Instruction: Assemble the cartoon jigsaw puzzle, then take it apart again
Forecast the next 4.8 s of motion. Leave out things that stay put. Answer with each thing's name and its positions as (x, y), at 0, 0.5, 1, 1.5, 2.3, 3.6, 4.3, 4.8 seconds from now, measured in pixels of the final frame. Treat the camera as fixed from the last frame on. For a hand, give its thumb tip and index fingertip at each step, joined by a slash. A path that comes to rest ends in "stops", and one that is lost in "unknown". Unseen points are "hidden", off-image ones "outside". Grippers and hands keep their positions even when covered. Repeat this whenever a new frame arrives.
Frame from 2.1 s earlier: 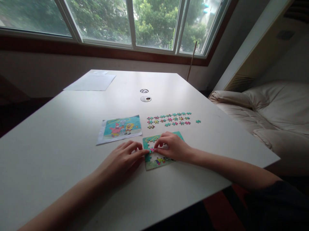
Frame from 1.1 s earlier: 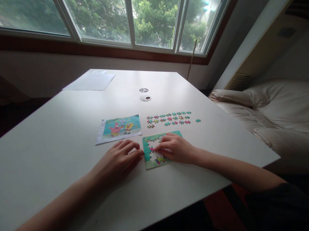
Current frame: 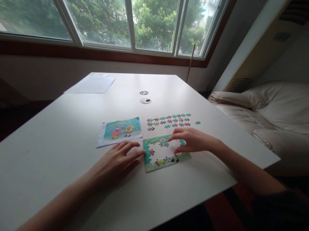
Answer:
left hand: (136, 159)/(146, 153) (138, 163)/(149, 154) (138, 162)/(148, 154) (138, 162)/(149, 154) (138, 163)/(148, 155) (128, 149)/(125, 139) stops
right hand: (175, 152)/(168, 143) (190, 156)/(180, 137) (190, 156)/(179, 136) (189, 142)/(183, 129) (200, 125)/(198, 122) stops

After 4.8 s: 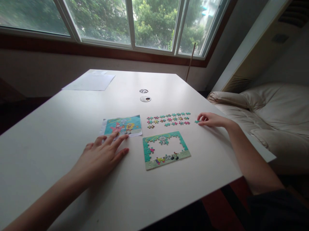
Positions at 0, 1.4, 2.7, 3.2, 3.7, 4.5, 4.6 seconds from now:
dark pink multicolored jigsaw piece: (156, 117) (156, 117) (156, 117) (160, 147) stops
left hand: (126, 147)/(126, 135) (139, 157)/(144, 148) (141, 161)/(149, 152) stops
right hand: (198, 125)/(198, 121) (195, 121)/(194, 120) (158, 119)/(158, 116) (162, 149)/(163, 147) (164, 146)/(165, 146) stops

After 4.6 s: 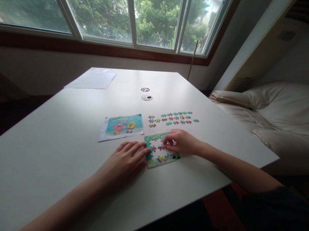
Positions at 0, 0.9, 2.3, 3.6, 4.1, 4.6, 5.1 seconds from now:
right hand: (165, 146)/(165, 147) (166, 146)/(166, 147) (168, 144)/(169, 144) (189, 136)/(188, 131) (194, 121)/(192, 122) (189, 123)/(189, 122) (191, 126)/(191, 125)

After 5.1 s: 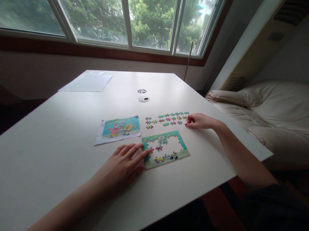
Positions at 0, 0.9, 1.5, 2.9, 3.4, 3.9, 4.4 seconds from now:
pink jigsaw piece: (187, 124) (161, 153) stops
left hand: (140, 163)/(151, 151) (148, 177)/(158, 166) (148, 177)/(158, 166) (156, 185)/(165, 165) unknown
right hand: (188, 126)/(188, 125) (159, 152)/(157, 147) (159, 154)/(159, 150) (162, 147)/(162, 147) (162, 149)/(160, 150) stops

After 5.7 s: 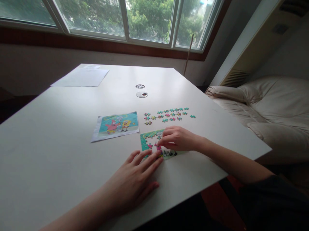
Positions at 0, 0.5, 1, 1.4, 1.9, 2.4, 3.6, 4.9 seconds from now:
blue and pink jigsaw piece: (179, 119) (179, 119) (179, 119) (179, 119) (179, 119) (179, 119) (179, 119) (170, 133)
left hand: (155, 181)/(164, 161) (153, 179)/(162, 158) (141, 163)/(147, 152) (142, 164)/(148, 153) (142, 162)/(148, 151) (141, 162)/(147, 152) (142, 165)/(150, 156) (154, 179)/(162, 168)
right hand: (162, 145)/(159, 147) (164, 144)/(159, 144) (160, 154)/(158, 145) (163, 152)/(160, 142) (186, 150)/(175, 129) (183, 149)/(172, 130) (181, 126)/(178, 121) (172, 135)/(171, 132)

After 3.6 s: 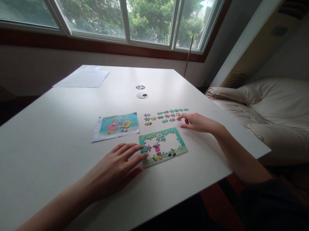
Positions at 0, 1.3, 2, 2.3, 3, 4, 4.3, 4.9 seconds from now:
blue and pink jigsaw piece: (179, 119) (169, 134) (162, 149) (162, 149) stops
left hand: (140, 166)/(149, 157) (152, 180)/(160, 169) (155, 181)/(161, 169) (154, 181)/(161, 169) (153, 180)/(160, 168) (138, 164)/(145, 158) (138, 163)/(145, 157) (137, 161)/(145, 153)
right hand: (181, 127)/(177, 121) (171, 135)/(170, 133) (164, 150)/(162, 149) (165, 150)/(163, 151) (164, 150)/(164, 150) (180, 140)/(175, 129) stops

